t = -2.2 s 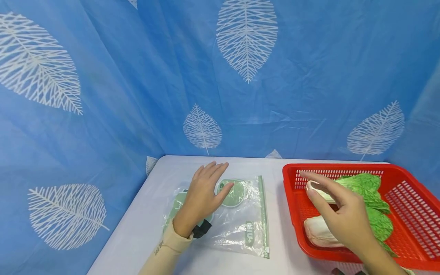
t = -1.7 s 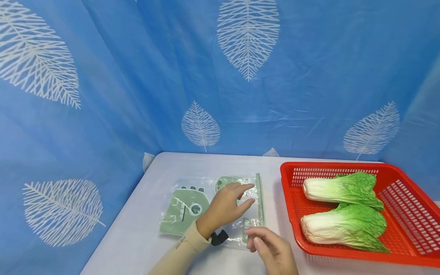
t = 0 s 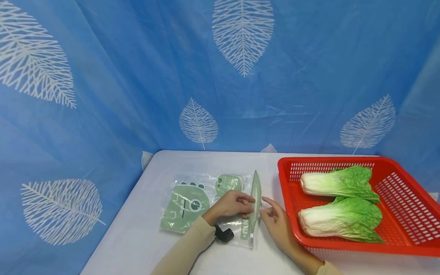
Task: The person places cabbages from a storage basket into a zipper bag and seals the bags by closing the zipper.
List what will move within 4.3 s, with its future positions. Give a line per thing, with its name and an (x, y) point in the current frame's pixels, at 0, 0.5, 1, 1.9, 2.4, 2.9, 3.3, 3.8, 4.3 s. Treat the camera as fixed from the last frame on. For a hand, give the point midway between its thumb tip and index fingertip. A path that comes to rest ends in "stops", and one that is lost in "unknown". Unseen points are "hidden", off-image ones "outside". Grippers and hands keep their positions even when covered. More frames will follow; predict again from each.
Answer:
clear zipper bag with green dinosaur print: (211, 207) (213, 205) (214, 205) (215, 200) (214, 200) (213, 198) (214, 197) (212, 190) (211, 187)
left hand: (257, 208) (254, 205) (246, 197) (238, 183) (234, 181) stops
right hand: (263, 205) (264, 211) (264, 211) (262, 208) (260, 208) (261, 207) (258, 208) (257, 212) (292, 219)

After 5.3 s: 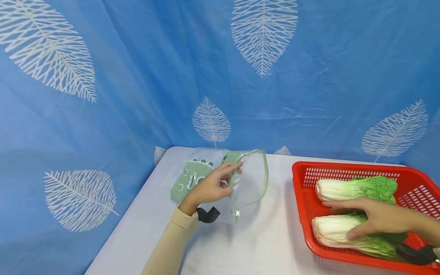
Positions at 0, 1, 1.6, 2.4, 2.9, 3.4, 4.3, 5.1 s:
napa cabbage: (357, 233) (356, 231) (353, 218) (319, 196) (287, 176) (267, 188) (262, 211) (262, 206)
right hand: (338, 219) (339, 222) (338, 205) (308, 185) (281, 157) (263, 170) (250, 196) (262, 219)

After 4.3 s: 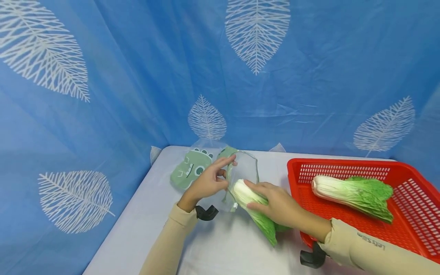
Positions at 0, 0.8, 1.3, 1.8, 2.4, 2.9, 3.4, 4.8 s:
clear zipper bag with green dinosaur print: (214, 174) (214, 174) (212, 175) (211, 175) (217, 181) (217, 175) (214, 172) (206, 171)
napa cabbage: (259, 208) (259, 203) (257, 202) (257, 203) (255, 202) (250, 197) (245, 194) (237, 191)
left hand: (233, 169) (238, 176) (237, 177) (237, 178) (239, 178) (238, 174) (239, 175) (232, 169)
right hand: (247, 193) (259, 215) (269, 199) (268, 199) (266, 201) (257, 196) (251, 191) (239, 185)

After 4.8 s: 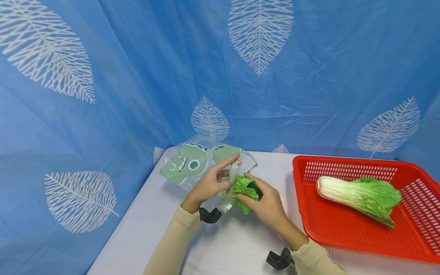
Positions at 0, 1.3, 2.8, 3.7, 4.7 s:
clear zipper bag with green dinosaur print: (210, 171) (218, 171) (240, 150) (239, 134) (217, 135)
napa cabbage: (241, 191) (240, 179) (238, 149) (239, 157) (215, 159)
left hand: (236, 169) (223, 156) (213, 129) (206, 97) (189, 94)
right hand: (243, 185) (261, 179) (271, 119) (269, 82) (249, 93)

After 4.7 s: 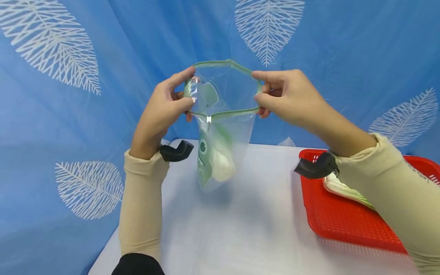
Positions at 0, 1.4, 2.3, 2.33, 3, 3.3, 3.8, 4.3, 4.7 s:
clear zipper bag with green dinosaur print: (221, 128) (229, 174) (236, 176) (236, 176) (236, 174) stops
napa cabbage: (219, 153) (214, 192) hidden hidden hidden hidden hidden hidden hidden
napa cabbage: (361, 192) (361, 192) (361, 192) (361, 192) (361, 192) (366, 187) stops
left hand: (193, 87) (236, 146) (255, 156) (255, 156) (252, 154) (250, 153) (249, 151) stops
right hand: (255, 85) (266, 161) (281, 176) (281, 175) (334, 162) (346, 171) (342, 179) stops

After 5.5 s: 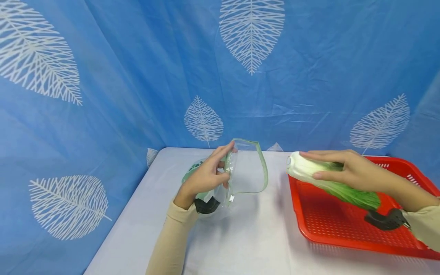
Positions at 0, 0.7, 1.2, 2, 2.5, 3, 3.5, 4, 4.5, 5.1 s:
clear zipper bag with green dinosaur print: (221, 180) (221, 181) (221, 183) (221, 183) (219, 181) (220, 182) (219, 180) (218, 179) (239, 163) (239, 169)
napa cabbage: (332, 179) (286, 184) (283, 187) (281, 183) (270, 176) (267, 175) (253, 173) (246, 174) (246, 152) (245, 161)
left hand: (233, 157) (241, 162) (244, 164) (243, 164) (239, 161) (240, 162) (239, 161) (229, 155) (220, 132) (225, 138)
right hand: (311, 167) (266, 175) (275, 180) (287, 181) (274, 174) (268, 173) (252, 168) (253, 166) (281, 149) (268, 150)

